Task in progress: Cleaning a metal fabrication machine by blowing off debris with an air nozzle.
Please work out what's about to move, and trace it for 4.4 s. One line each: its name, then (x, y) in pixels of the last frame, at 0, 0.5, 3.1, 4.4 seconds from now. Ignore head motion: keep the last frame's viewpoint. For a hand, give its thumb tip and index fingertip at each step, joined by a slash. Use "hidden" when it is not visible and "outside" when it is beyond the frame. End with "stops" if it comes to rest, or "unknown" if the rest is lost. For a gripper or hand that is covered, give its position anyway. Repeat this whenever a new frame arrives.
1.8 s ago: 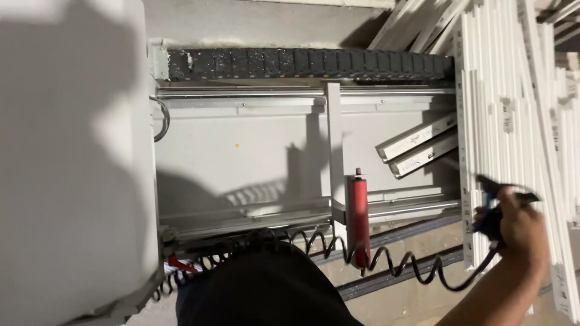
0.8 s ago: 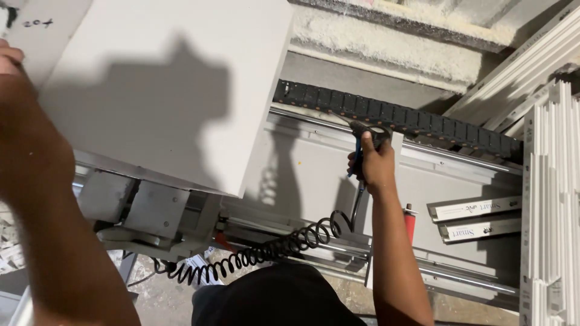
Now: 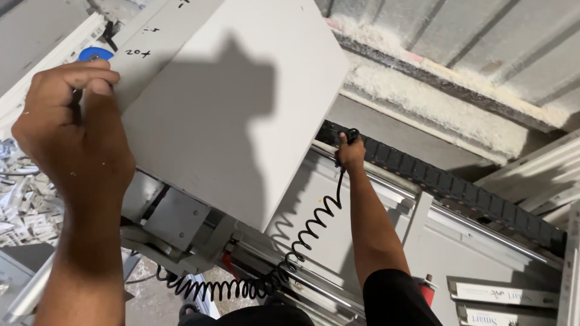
black and blue air blow gun: (347, 141) (338, 134) (369, 292) outside
black coiled air hose: (285, 267) (287, 267) (287, 307) outside
left hand: (89, 104)/(108, 98) (92, 99)/(115, 98) (47, 167)/(42, 145) (101, 266)/(75, 282)
right hand: (341, 132)/(345, 138) (332, 133)/(344, 134) (369, 277)/(362, 283) outside

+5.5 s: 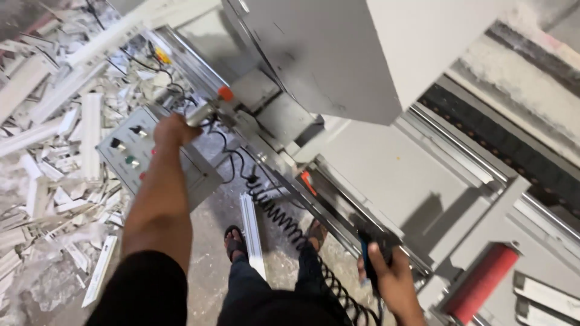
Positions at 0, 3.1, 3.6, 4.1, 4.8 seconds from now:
black and blue air blow gun: (373, 254) hidden hidden outside (212, 283)
black coiled air hose: (295, 231) (325, 311) (274, 290) (199, 321) (179, 304)
left hand: (202, 134)/(178, 125) (326, 263)/(316, 260) (283, 262)/(291, 257) (210, 289)/(206, 284) (189, 276)/(206, 257)

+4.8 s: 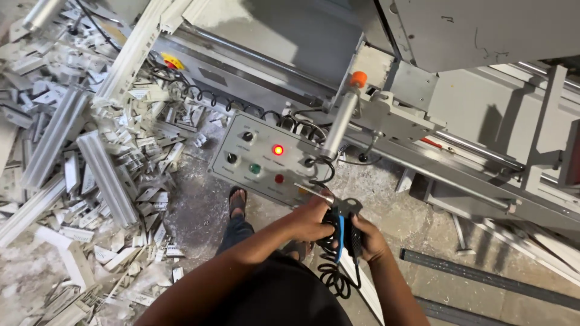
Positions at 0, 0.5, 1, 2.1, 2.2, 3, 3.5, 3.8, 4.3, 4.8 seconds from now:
black and blue air blow gun: (344, 226) (343, 275) (316, 293) (290, 269) (255, 243) (276, 86) (269, 137) (262, 140) (302, 131) (222, 83)
black coiled air hose: (328, 254) (325, 165) (319, 148) (203, 156) (190, 143) (172, 175) (136, 148) (145, 125) (146, 126) (125, 96)
left hand: (327, 225)/(335, 202) (288, 133)/(288, 127) (276, 125)/(289, 127) (171, 119)/(178, 129) (172, 119)/(179, 125) (185, 159)/(202, 200) (161, 172)/(176, 170) (158, 163)/(163, 153) (160, 136)/(176, 126) (158, 120)/(174, 117)
right hand: (354, 215)/(336, 211) (356, 278)/(344, 263) (326, 292)/(316, 290) (296, 274)/(297, 257) (258, 244)/(266, 231) (269, 89)/(276, 78) (273, 126)/(271, 132) (269, 131)/(266, 128) (319, 134)/(300, 127) (216, 89)/(223, 80)

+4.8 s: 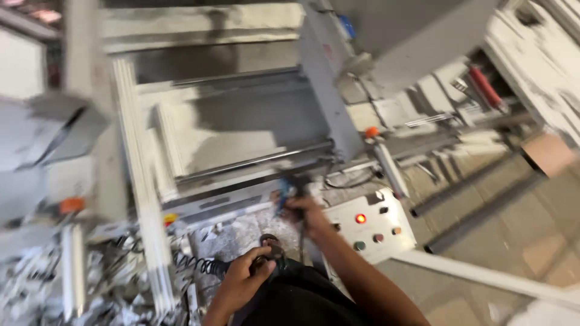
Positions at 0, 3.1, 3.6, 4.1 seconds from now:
black and blue air blow gun: (292, 192) (476, 87) (446, 105) (446, 107)
black coiled air hose: (217, 268) (452, 181) (405, 201) (393, 252)
right hand: (294, 200)/(286, 189) (482, 79)/(475, 87) (449, 97)/(442, 106) (452, 100)/(444, 107)

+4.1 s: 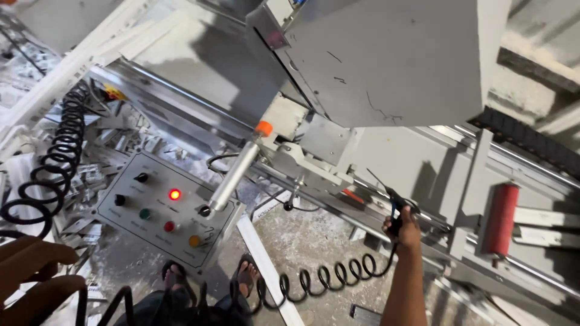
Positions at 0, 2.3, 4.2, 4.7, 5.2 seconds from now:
black and blue air blow gun: (398, 210) (386, 178) (404, 301) (349, 260) (315, 260)
black coiled air hose: (204, 297) (240, 243) (200, 281) (140, 308) (62, 311)
right hand: (408, 208)/(398, 209) (392, 177)/(386, 175) (406, 303)/(405, 305) (350, 257)/(347, 259) (316, 256)/(314, 259)

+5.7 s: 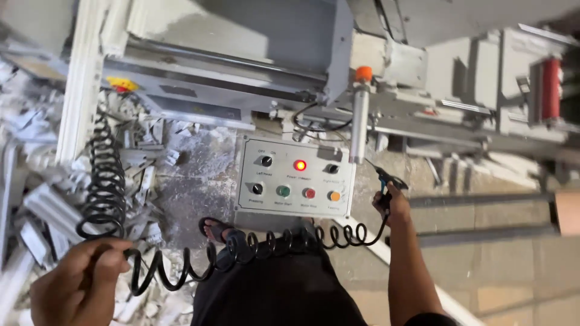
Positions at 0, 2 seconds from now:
black and blue air blow gun: (387, 186) (308, 65)
black coiled air hose: (186, 265) (144, 201)
right hand: (391, 182)/(386, 186) (300, 59)/(308, 62)

